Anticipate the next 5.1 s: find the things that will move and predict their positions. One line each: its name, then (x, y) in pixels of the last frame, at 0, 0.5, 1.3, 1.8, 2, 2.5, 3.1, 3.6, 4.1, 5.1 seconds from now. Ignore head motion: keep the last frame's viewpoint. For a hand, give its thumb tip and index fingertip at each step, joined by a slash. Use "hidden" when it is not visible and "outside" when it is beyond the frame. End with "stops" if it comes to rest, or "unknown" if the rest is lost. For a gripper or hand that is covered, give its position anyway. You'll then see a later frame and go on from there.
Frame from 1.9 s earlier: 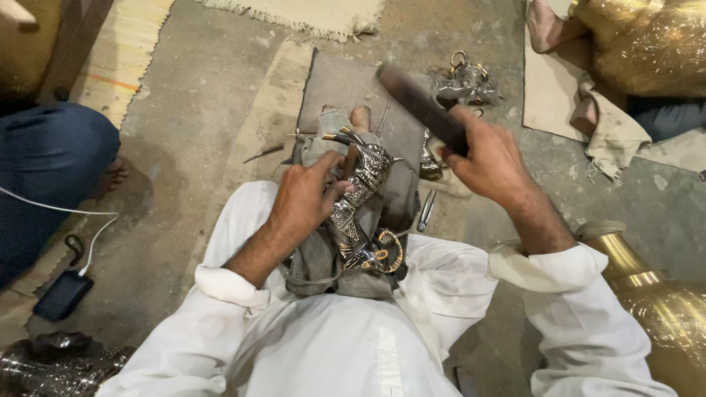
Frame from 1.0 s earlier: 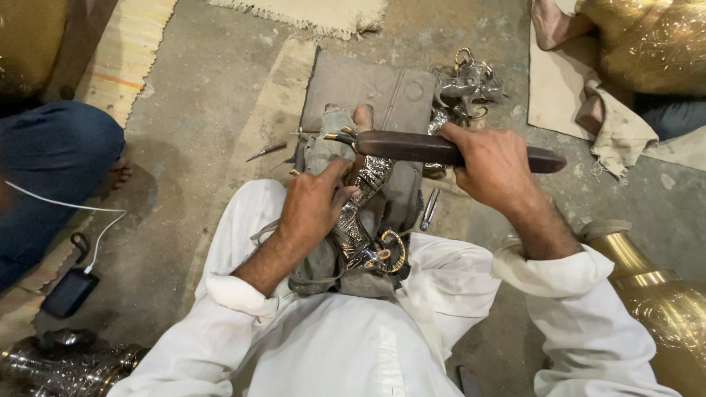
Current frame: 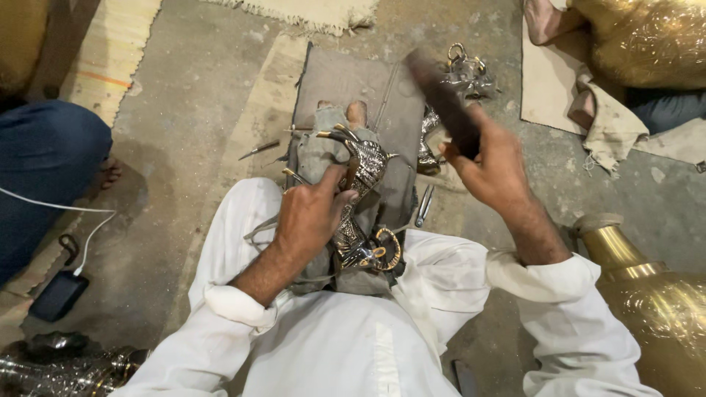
dark wooden mallet stick: (450, 110) (454, 166) (444, 219) (484, 206) (466, 208) (456, 215) (472, 212) (478, 207) (481, 201) (477, 193)
small brown chisel: (351, 172) (331, 167) (378, 189) (382, 190) (381, 190) (380, 191) (378, 193) (375, 191) (371, 189) (359, 187)
left hand: (357, 193)/(344, 170) (345, 184)/(328, 163) (369, 206)/(374, 183) (370, 205)/(379, 183) (369, 204)/(376, 185) (365, 204)/(371, 188) (357, 201)/(377, 187) (358, 203)/(379, 186) (354, 198)/(374, 182) (347, 195)/(363, 180)
right hand: (446, 149)/(459, 122) (457, 180)/(450, 157) (429, 230)/(445, 216) (463, 220)/(482, 205) (458, 222)/(473, 205) (457, 231)/(466, 212) (458, 224)/(477, 208) (458, 219)/(478, 207) (460, 214)/(481, 203) (459, 203)/(476, 188)

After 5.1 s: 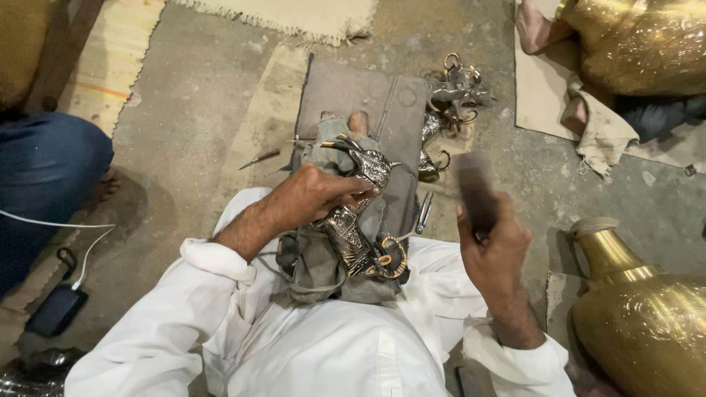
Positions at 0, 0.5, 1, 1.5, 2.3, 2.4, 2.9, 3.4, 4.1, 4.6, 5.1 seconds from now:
dark wooden mallet stick: (479, 201) (441, 234) (438, 233) (463, 229) (469, 223) (459, 228) (468, 223) (457, 226) (460, 220) (459, 211) (456, 211)
small brown chisel: (362, 196) (345, 150) (401, 193) (404, 195) (404, 192) (404, 192) (404, 190) (402, 188) (400, 185) (397, 181) (395, 178)
left hand: (350, 204)/(366, 189) (348, 173)/(346, 148) (389, 204)/(410, 185) (385, 198)/(402, 186) (385, 204)/(406, 184) (388, 204)/(409, 184) (385, 203)/(408, 183) (383, 201)/(400, 182) (379, 194)/(400, 180) (378, 195)/(399, 178) (378, 195)/(394, 175)
right hand: (462, 211)/(478, 196) (418, 249)/(424, 234) (421, 252)/(433, 241) (462, 243)/(473, 217) (455, 237)/(475, 223) (455, 242)/(467, 220) (453, 237)/(473, 226) (454, 241)/(466, 224) (450, 235)/(465, 224) (450, 226)/(467, 211) (453, 228)/(463, 205)

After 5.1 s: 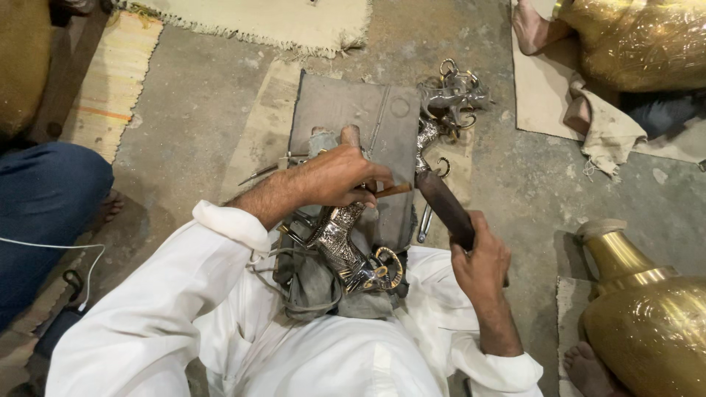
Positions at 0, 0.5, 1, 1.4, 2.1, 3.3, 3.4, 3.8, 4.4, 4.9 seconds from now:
dark wooden mallet stick: (456, 221) (460, 216) (457, 219) (481, 195) (479, 191) (445, 252) (447, 256) (448, 250) (456, 195) (458, 199)
small brown chisel: (390, 191) (389, 187) (386, 187) (386, 182) (383, 181) (288, 181) (292, 170) (386, 169) (387, 179) (385, 176)
left hand: (374, 208)/(390, 187) (373, 205)/(382, 186) (370, 203)/(381, 183) (368, 201)/(382, 178) (366, 202)/(380, 178) (304, 200)/(299, 187) (308, 192)/(302, 174) (380, 192)/(383, 164) (370, 198)/(383, 168) (374, 197)/(374, 172)
right hand: (454, 237)/(463, 214) (457, 230)/(467, 210) (458, 229)/(462, 209) (454, 220)/(469, 207) (457, 215)/(472, 200) (422, 256)/(422, 254) (427, 256)/(423, 255) (435, 252)/(432, 237) (452, 208)/(462, 181) (458, 212)/(461, 184)

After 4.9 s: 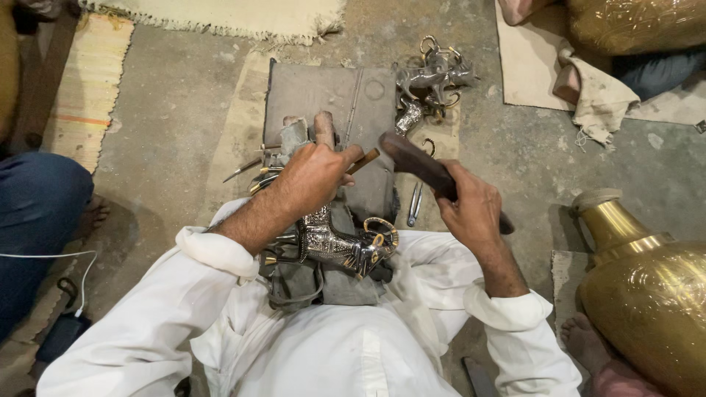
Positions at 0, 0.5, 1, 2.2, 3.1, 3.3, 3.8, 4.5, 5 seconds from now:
dark wooden mallet stick: (439, 179) (439, 169) (437, 181) (437, 165) (433, 171) (436, 176) (435, 177) (433, 179) (457, 196)
small brown chisel: (363, 161) (362, 161) (360, 160) (353, 165) (346, 167) (346, 169) (344, 170) (340, 171) (248, 155)
left hand: (353, 183)/(351, 158) (351, 182)/(353, 156) (350, 182)/(349, 157) (343, 183)/(345, 160) (338, 186)/(347, 159) (335, 186)/(343, 162) (334, 187)/(339, 164) (330, 188)/(336, 163) (265, 172)/(258, 158)
right hand: (441, 193)/(441, 163) (438, 187)/(446, 165) (441, 195)/(438, 165) (442, 178)/(447, 154) (443, 185)/(441, 159) (442, 187)/(436, 160) (441, 186)/(435, 160) (438, 185)/(432, 163) (440, 212)/(447, 197)

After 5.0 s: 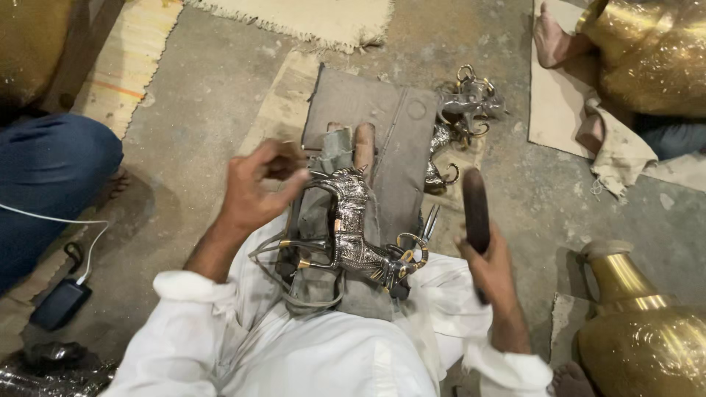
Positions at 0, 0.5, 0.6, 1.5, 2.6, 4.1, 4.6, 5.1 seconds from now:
dark wooden mallet stick: (478, 226) (406, 314) (406, 314) hidden hidden hidden hidden hidden
small brown chisel: (289, 154) (292, 181) (292, 180) (246, 235) (233, 249) (302, 219) (285, 206) (347, 235)
engraved metal ram figurine: (351, 221) (349, 221) (349, 220) (345, 237) (340, 261) (371, 243) (391, 238) (503, 187)
left hand: (302, 173)/(298, 159) (306, 184)/(303, 191) (307, 184)/(306, 190) (268, 233)/(287, 216) (262, 239)/(268, 228) (325, 214)/(323, 213) (309, 197)/(307, 198) (352, 233)/(351, 217)
right hand: (457, 239)/(466, 225) (428, 258)/(415, 248) (416, 254)/(404, 244) (407, 280)/(421, 232) (379, 289)/(384, 223) (408, 280)/(414, 225) (407, 285)/(425, 233) (483, 210)/(501, 209)

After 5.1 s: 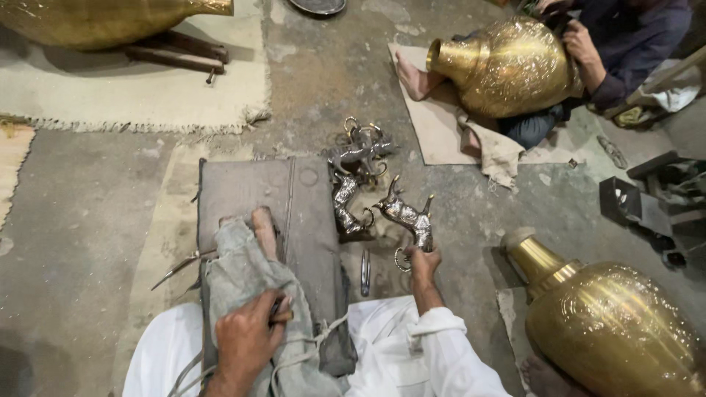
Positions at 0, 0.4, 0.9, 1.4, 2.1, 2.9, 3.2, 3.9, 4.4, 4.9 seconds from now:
small brown chisel: (280, 316) (275, 325) (278, 321) (281, 315) (286, 305) (290, 320) (284, 324) (277, 309) (181, 314) hidden
engraved metal ram figurine: (409, 218) (390, 222) stops
smooth dark metal ram figurine: (363, 152) (363, 152) (363, 152) (357, 149) (375, 164) (349, 157) (347, 156) (405, 192) (280, 276) (285, 277)
left hand: (286, 313)/(279, 297) (281, 308)/(275, 304) (288, 312)/(280, 314) (297, 298)/(289, 300) (292, 290)/(280, 292) (293, 298)/(286, 292) (289, 305)/(281, 301) (285, 287)/(276, 288) (188, 291)/(192, 284) (204, 287)/(203, 276)
right hand: (405, 240)/(420, 233) (382, 237)/(416, 228) (343, 175)/(354, 161) (330, 165)/(356, 160) (364, 171)/(382, 175) (322, 175)/(330, 167) (315, 161)/(318, 161) (389, 231)/(406, 228) (275, 348)/(308, 338) (324, 261)/(333, 252)

